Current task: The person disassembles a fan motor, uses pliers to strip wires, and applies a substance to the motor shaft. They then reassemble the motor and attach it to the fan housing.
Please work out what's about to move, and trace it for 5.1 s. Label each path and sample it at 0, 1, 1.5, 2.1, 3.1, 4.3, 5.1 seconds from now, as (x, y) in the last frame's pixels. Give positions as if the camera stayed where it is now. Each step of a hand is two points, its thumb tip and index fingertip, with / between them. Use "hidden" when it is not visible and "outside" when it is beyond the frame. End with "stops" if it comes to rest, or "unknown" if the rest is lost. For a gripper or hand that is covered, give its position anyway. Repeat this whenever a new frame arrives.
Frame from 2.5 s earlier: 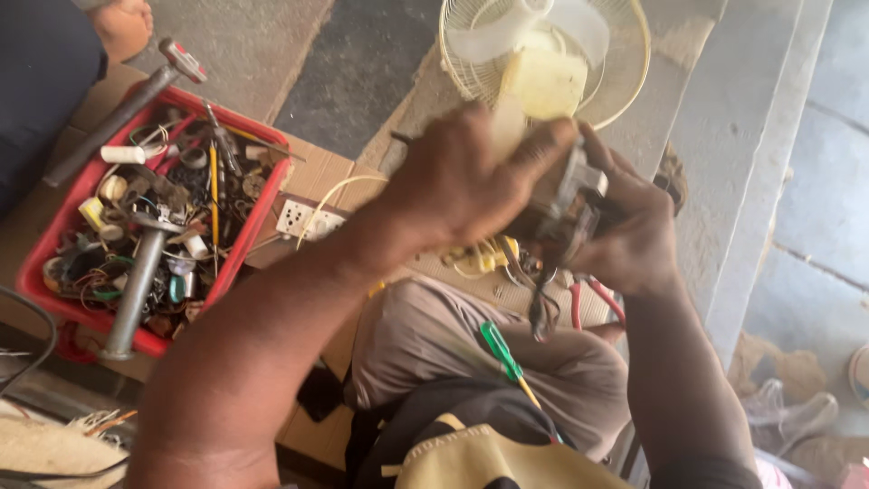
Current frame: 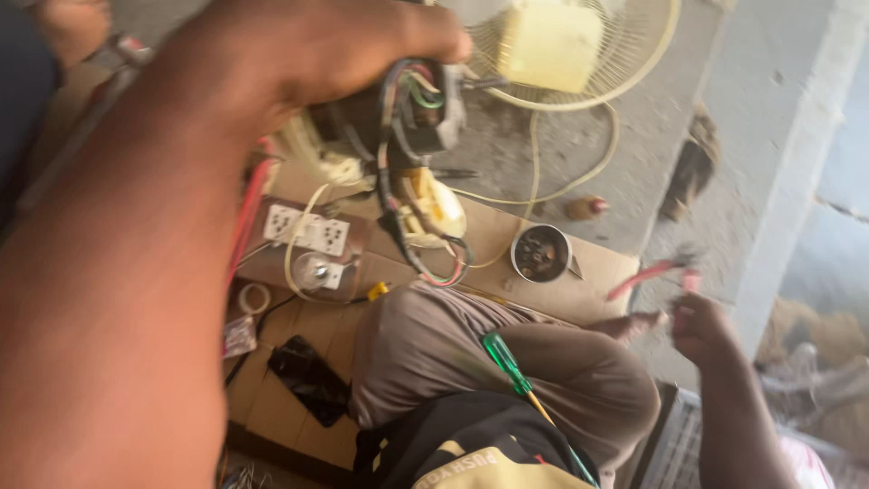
metal fan motor with wires: (394, 115) (416, 114) (465, 111) (425, 101) (397, 117) (451, 89) (501, 63)
red-handled pliers: (672, 272) (639, 163) (560, 123) (558, 161) (506, 179) (583, 192) (666, 210)
left hand: (449, 53)/(417, 63) (483, 75)/(407, 45) (539, 72)/(440, 11) (496, 50)/(419, 26) (427, 119)/(361, 33) (515, 18)/(428, 6) outside
right hand: (665, 270)/(663, 275) (603, 225)/(644, 152) (545, 212)/(564, 125) (498, 233)/(535, 167) (464, 239)/(498, 173) (490, 265)/(509, 232) (637, 241)/(636, 215)

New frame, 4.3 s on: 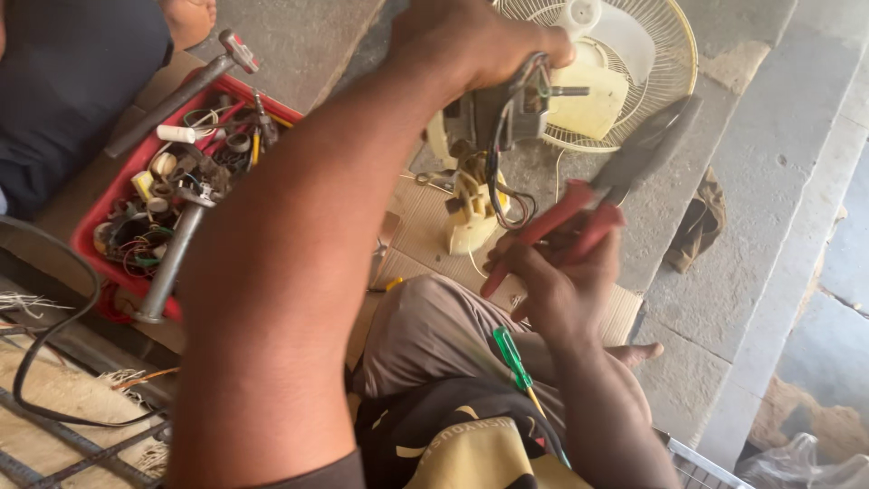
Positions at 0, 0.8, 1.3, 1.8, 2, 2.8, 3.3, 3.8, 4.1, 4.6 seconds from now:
metal fan motor with wires: (496, 109) (540, 95) (514, 138) (540, 199) (552, 214) (573, 242) (581, 216) (571, 198) (539, 153) (541, 158)
red-handled pliers: (602, 194) (656, 242) (708, 251) (622, 293) (610, 276) (631, 320) (632, 298) (744, 271) (627, 371) (583, 426)
left hand: (560, 55)/(487, 41) (590, 15)/(529, 31) (565, 147)/(501, 25) (542, 264)/(535, 96) (530, 280)/(529, 110) (557, 306)/(545, 154) (573, 283)/(548, 131) (559, 269)/(550, 105) (574, 219)/(528, 39) (605, 147)/(518, 20)
right hand: (508, 260)/(529, 233) (643, 268)/(644, 246) (652, 281)/(654, 266) (648, 330)/(602, 289) (641, 319)/(596, 275) (687, 360)/(645, 330) (716, 352)/(680, 336) (759, 313)/(705, 313) (634, 396)/(623, 373) (665, 289)/(685, 255)

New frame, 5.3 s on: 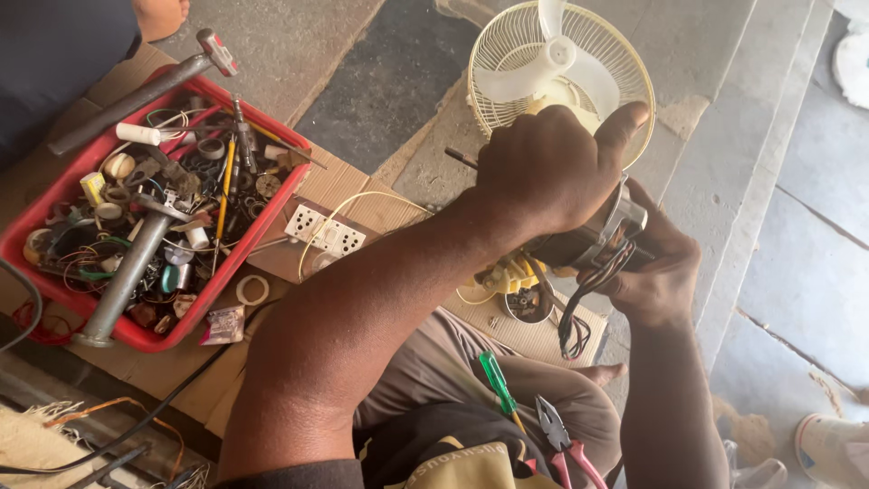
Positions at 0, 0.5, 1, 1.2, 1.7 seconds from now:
metal fan motor with wires: (584, 231) (594, 228) (597, 233) (608, 240) (642, 248)
left hand: (634, 116)/(566, 176) (603, 126)/(566, 155) (596, 139)/(564, 163) (610, 145)/(578, 161) (630, 183)/(612, 159)
right hand: (591, 274)/(618, 181) (567, 271)/(605, 171) (559, 268)/(595, 175) (578, 275)/(599, 179) (592, 273)/(607, 194)

